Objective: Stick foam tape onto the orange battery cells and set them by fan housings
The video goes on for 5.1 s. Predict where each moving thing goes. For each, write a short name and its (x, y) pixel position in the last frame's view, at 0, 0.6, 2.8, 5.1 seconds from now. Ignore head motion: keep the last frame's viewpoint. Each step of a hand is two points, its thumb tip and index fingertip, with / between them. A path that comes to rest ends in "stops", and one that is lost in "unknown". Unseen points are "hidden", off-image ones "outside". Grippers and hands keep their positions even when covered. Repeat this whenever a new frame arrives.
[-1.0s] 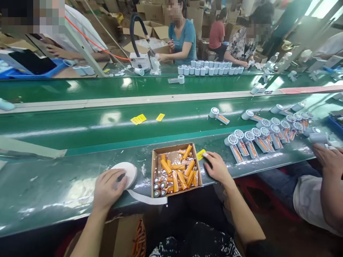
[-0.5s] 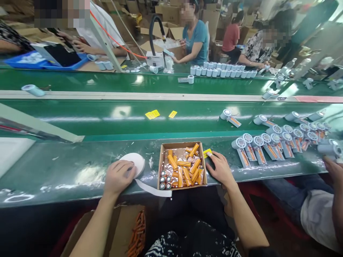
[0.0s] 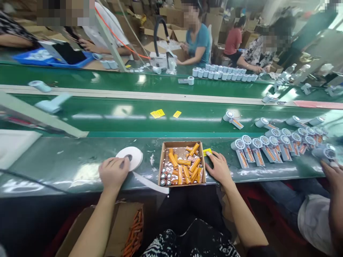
white foam tape roll: (129, 158) (123, 152) (101, 154) (101, 154)
large open cardboard box of orange batteries: (110, 230) (110, 230) outside (100, 255)
left hand: (127, 158)/(127, 162) (125, 162)/(120, 153) (152, 229)/(151, 228) unknown
right hand: (207, 163)/(206, 154) (210, 159)/(210, 152) (155, 202)/(153, 202) (156, 226)/(155, 221)

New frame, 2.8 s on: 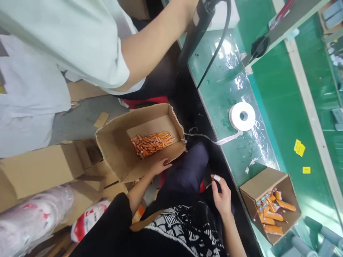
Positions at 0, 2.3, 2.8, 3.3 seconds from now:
large open cardboard box of orange batteries: (141, 141) (150, 141) (144, 140) (162, 139)
right hand: (212, 182)/(209, 177) (174, 167)/(176, 163) (167, 152)/(167, 153) (161, 134)/(164, 132)

